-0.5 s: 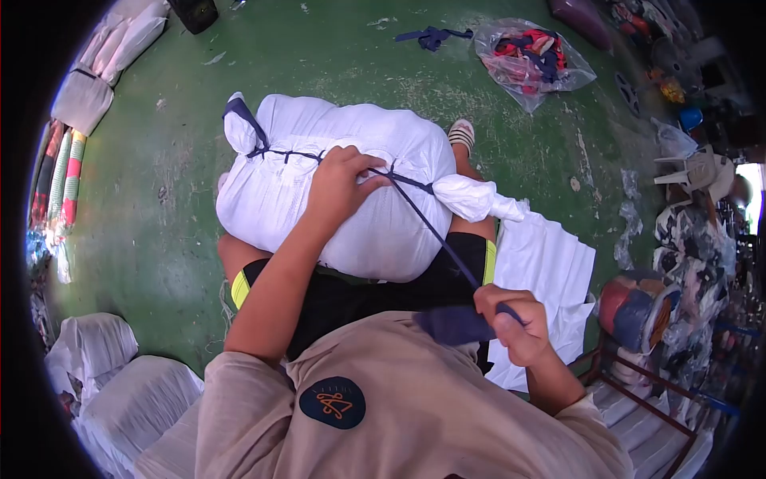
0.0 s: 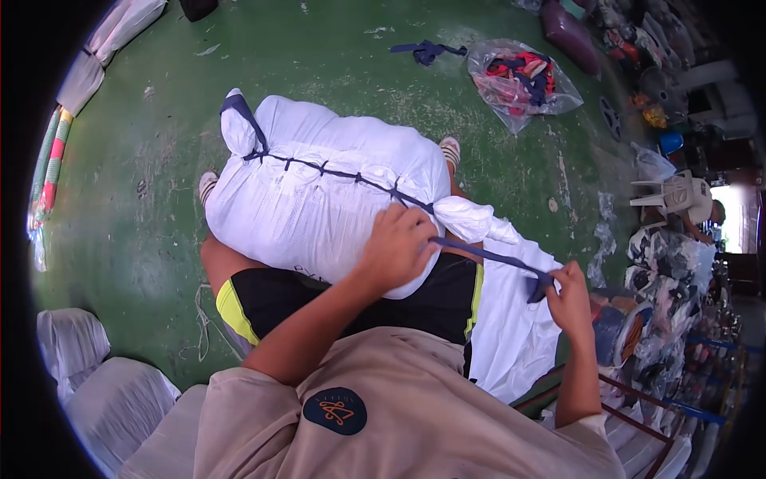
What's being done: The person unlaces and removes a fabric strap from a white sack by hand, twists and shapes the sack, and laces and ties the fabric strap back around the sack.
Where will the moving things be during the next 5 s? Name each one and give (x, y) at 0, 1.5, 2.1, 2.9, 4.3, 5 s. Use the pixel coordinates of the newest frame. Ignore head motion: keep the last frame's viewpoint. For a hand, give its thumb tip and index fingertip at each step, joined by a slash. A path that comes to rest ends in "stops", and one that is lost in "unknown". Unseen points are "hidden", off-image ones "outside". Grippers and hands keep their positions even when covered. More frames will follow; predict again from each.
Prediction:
navy fabric strap: (461, 247) (358, 177) (369, 171) (429, 198) (378, 222) (383, 219)
stuffed white sack: (326, 194) (316, 198) (346, 191) (342, 193) (350, 189) (349, 190)
left hand: (429, 247)/(433, 232) (334, 183)/(346, 186) (359, 191)/(359, 187) (354, 192)/(353, 178) (385, 199)/(393, 192) (385, 195)/(392, 192)
right hand: (552, 287)/(548, 282) (386, 209)/(396, 197) (392, 186)/(401, 180) (527, 190)/(521, 177) (357, 340)/(376, 304) (363, 340)/(380, 305)

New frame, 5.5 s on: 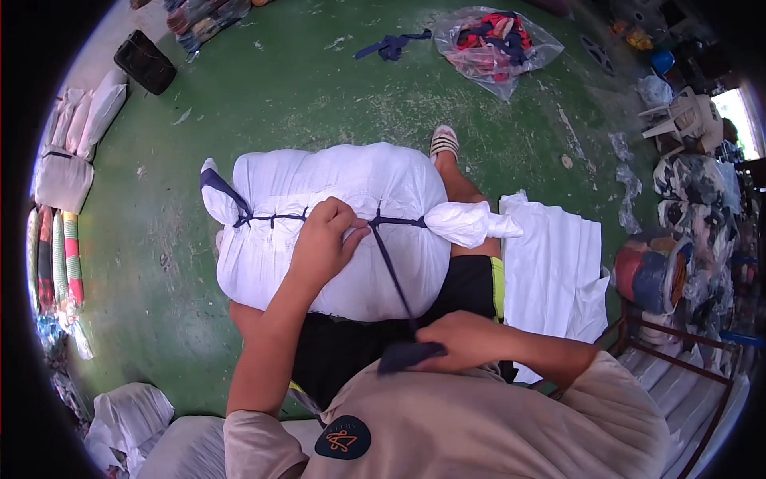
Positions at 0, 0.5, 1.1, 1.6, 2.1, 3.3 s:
navy fabric strap: (385, 255) (371, 245) (379, 188) (403, 199) (414, 209) (404, 202)
stuffed white sack: (335, 230) (344, 225) (343, 235) (349, 223) (361, 215) (311, 244)
left hand: (362, 234)/(361, 225) (371, 223)/(379, 213) (371, 222)/(368, 215) (369, 219)/(365, 213) (385, 212)/(379, 208) (255, 241)/(245, 223)
right hand: (427, 363)/(437, 345) (348, 377)/(358, 364) (429, 177)/(404, 175) (492, 117)/(490, 128) (464, 214)/(473, 207) (498, 165)/(492, 125)

